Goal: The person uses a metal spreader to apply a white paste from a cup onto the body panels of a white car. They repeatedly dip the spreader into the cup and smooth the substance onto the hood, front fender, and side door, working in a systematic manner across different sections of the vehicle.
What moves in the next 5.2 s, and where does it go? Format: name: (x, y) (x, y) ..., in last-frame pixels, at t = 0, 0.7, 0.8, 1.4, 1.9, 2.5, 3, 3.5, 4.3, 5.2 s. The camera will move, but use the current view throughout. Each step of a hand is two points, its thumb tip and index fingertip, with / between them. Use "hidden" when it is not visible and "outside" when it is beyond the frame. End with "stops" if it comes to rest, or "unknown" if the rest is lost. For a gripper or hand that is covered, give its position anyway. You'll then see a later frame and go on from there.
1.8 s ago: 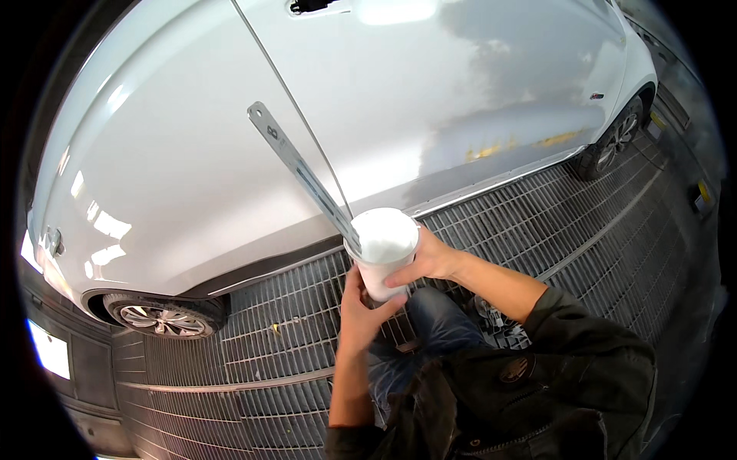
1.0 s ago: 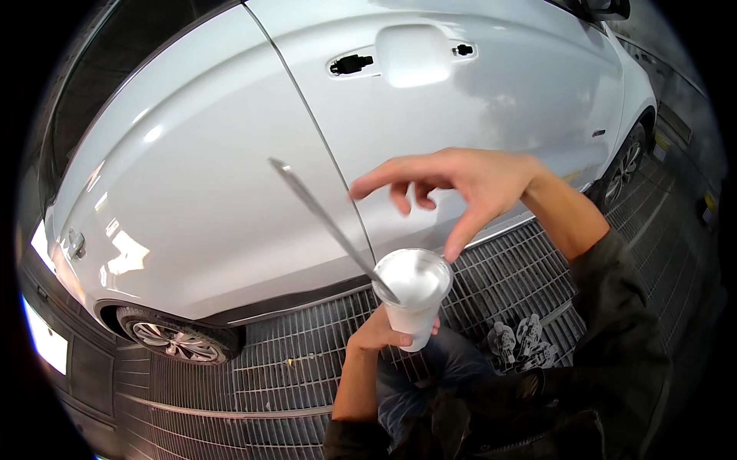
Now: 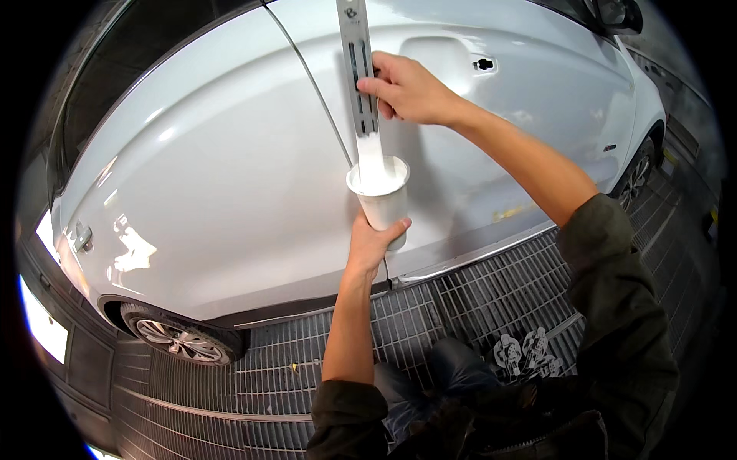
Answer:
white plastic paint cup: (381, 198) (374, 195) (372, 196) (369, 199) (377, 198) (377, 198) (370, 216) (397, 373) (401, 393) (412, 368)
slotted metal mixing stick: (362, 92) (356, 91) (347, 85) (335, 81) (354, 80) (354, 80) (346, 112) (359, 315) (352, 347) (377, 322)
paint can with grey pouring lid: (548, 368) (548, 368) (548, 368) (548, 368) (548, 368) (548, 368) (548, 368) (548, 368) (549, 371) (548, 338)
left hand: (408, 220)/(391, 203) (402, 217)/(388, 202) (401, 220)/(386, 205) (398, 224)/(385, 206) (403, 223)/(391, 207) (404, 225)/(388, 204) (400, 243)/(387, 222) (428, 390)/(413, 355) (433, 403)/(404, 370) (441, 382)/(430, 369)
right hand: (360, 87)/(374, 91) (350, 50)/(366, 61) (340, 41)/(357, 51) (330, 42)/(346, 56) (337, 37)/(349, 49) (337, 37)/(349, 47) (335, 75)/(355, 81) (551, 245)/(547, 243) (542, 372)/(534, 382) (549, 344)/(565, 339)

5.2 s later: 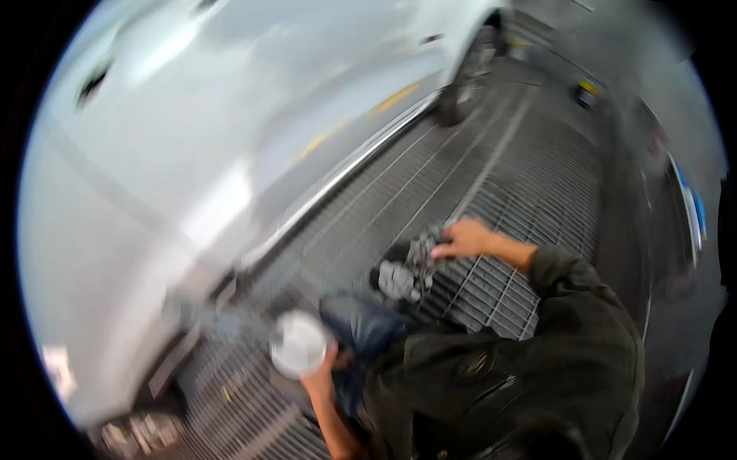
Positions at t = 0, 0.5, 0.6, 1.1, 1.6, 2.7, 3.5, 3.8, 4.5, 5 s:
white plastic paint cup: (299, 345) (341, 301) (342, 298) (330, 289) (329, 289) (330, 288) (298, 343) (304, 353) (319, 329) (310, 333)
slotted metal mixing stick: (225, 322) (270, 241) (272, 235) (255, 218) (254, 214) (254, 215) (212, 316) (218, 330) (201, 280) (202, 353)
paint can with grey pouring lid: (431, 250) (298, 301) (276, 332) (246, 372) (237, 386) (251, 332) (476, 250) (468, 267) (452, 280) (452, 280)
left hand: (336, 347)/(319, 337) (366, 321)/(329, 301) (366, 320)/(329, 300) (356, 312)/(311, 291) (355, 313)/(311, 291) (357, 310)/(316, 288) (335, 345)/(300, 319) (342, 350)/(308, 325) (343, 338)/(307, 309) (342, 342)/(302, 322)
right hand: (435, 255)/(453, 242) (402, 219)/(407, 132) (383, 232)/(387, 138) (350, 201)/(365, 123) (332, 201)/(354, 121) (379, 213)/(370, 83) (482, 230)/(476, 237) (469, 275)/(470, 280) (186, 281)/(234, 322) (84, 260)/(171, 313)

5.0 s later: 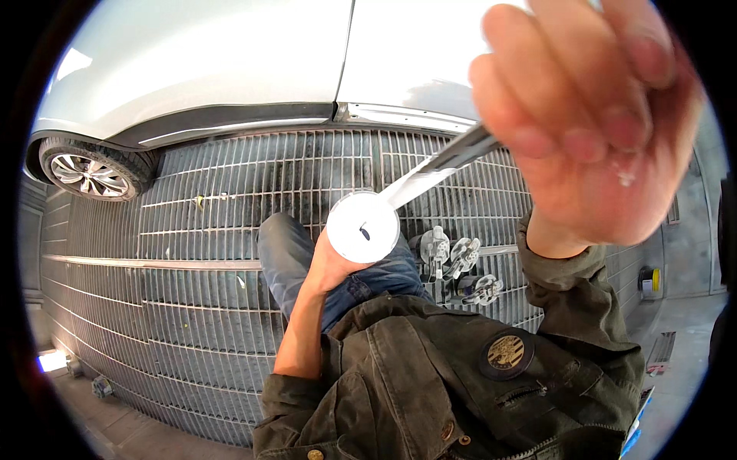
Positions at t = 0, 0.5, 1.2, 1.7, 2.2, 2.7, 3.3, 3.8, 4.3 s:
white plastic paint cup: (363, 228) (358, 225) (355, 227) (352, 235) (346, 213) (357, 208) (369, 213) (359, 213) (360, 215)
slotted metal mixing stick: (455, 154) (455, 179) (329, 197) (390, 126) (396, 180) (426, 182) (482, 129) (477, 169) (490, 194)
left hand: (385, 261)/(362, 212) (379, 258)/(356, 210) (378, 262)/(354, 210) (380, 248)/(362, 199) (381, 233)/(341, 189) (378, 235)/(347, 193) (384, 246)/(355, 201) (378, 245)/(348, 200) (376, 249)/(347, 201)

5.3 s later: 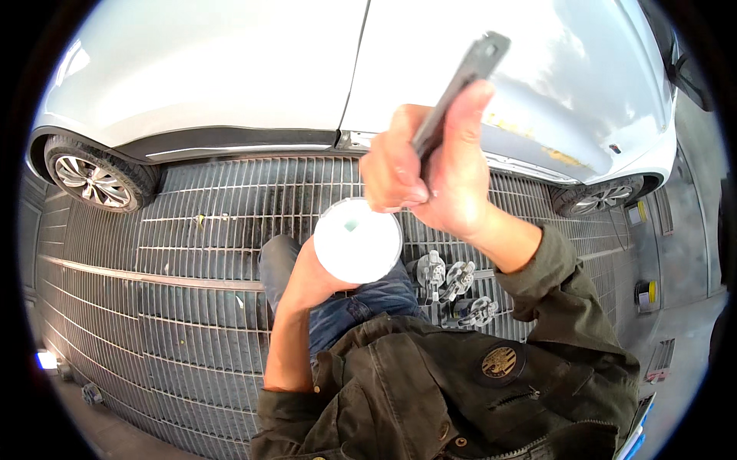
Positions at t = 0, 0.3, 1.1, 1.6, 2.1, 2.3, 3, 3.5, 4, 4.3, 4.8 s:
white plastic paint cup: (357, 242) (367, 231) (357, 244) (347, 220) (365, 230) (360, 229) (402, 279) (645, 139) hidden hidden hidden
slotted metal mixing stick: (435, 127) (468, 132) (478, 170) (421, 146) (438, 143) (426, 164) (551, 61) hidden hidden hidden hidden
left hand: (374, 279)/(353, 218) (380, 253)/(349, 219) (380, 282)/(381, 224) (371, 252)/(342, 204) (374, 255)/(343, 218) (374, 257)/(344, 220) (372, 308)/(410, 243) (681, 224)/(619, 116) unknown
right hand: (505, 81)/(411, 173) (533, 122)/(424, 183) (516, 95)/(420, 255) (489, 111)/(396, 182) (517, 105)/(418, 163) (490, 131)/(405, 185) (596, 1)/(530, 207) unknown

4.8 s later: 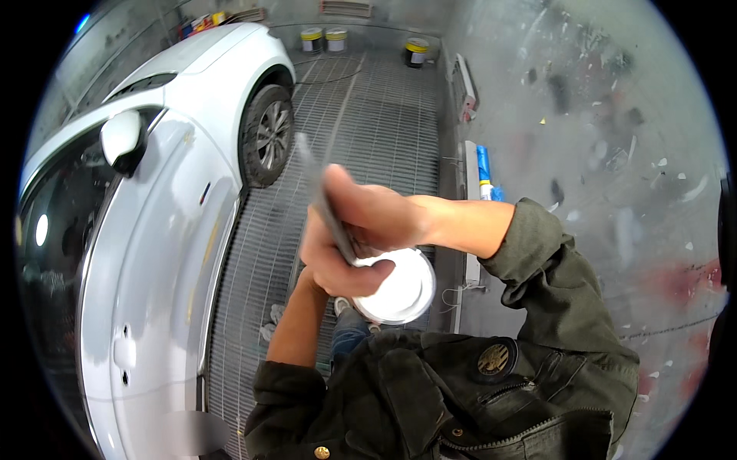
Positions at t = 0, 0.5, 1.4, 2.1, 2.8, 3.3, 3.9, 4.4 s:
white plastic paint cup: (394, 285) (343, 131) (282, 99) (266, 146) (245, 156) (231, 149) stops
slotted metal mixing stick: (330, 216) (360, 54) (271, 37) (251, 102) (234, 124) (216, 122) (217, 122) (216, 116)
left hand: (372, 314)/(395, 273) (357, 146)/(339, 124) (296, 95)/(275, 98) (276, 144)/(260, 146) (258, 155)/(243, 155) (243, 145)/(229, 147) stops
right hand: (331, 155)/(373, 278) (384, 31)/(353, 69) (278, 23)/(273, 49) (255, 88)/(252, 110) (236, 131)/(237, 132) (220, 128)/(222, 127) (220, 127)/(222, 128) (213, 112)/(213, 115)

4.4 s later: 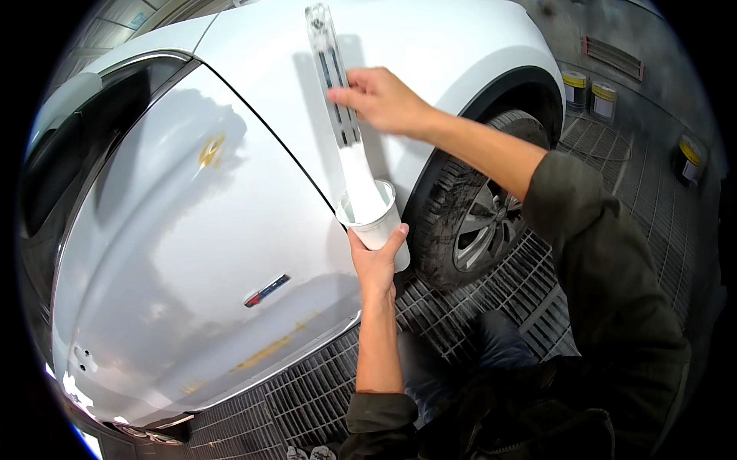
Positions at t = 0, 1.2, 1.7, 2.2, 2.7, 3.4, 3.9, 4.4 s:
white plastic paint cup: (374, 221) (359, 214) stops
slotted metal mixing stick: (342, 115) (329, 109) (323, 132) (326, 124) (329, 112) (330, 127) (333, 111) (330, 123)
left hand: (405, 225)/(371, 211) (392, 219)/(360, 205) (394, 216)/(359, 204) (396, 216)/(358, 203) (394, 219)/(355, 206) (400, 218)/(358, 202) (394, 221)/(362, 212) (394, 219)/(361, 211)
right hand: (328, 100)/(336, 109) (318, 94)/(333, 105) (318, 133)/(342, 138) (319, 135)/(341, 139) (316, 116)/(338, 124) (331, 136)/(349, 141) (323, 104)/(347, 114) (319, 116)/(333, 126)

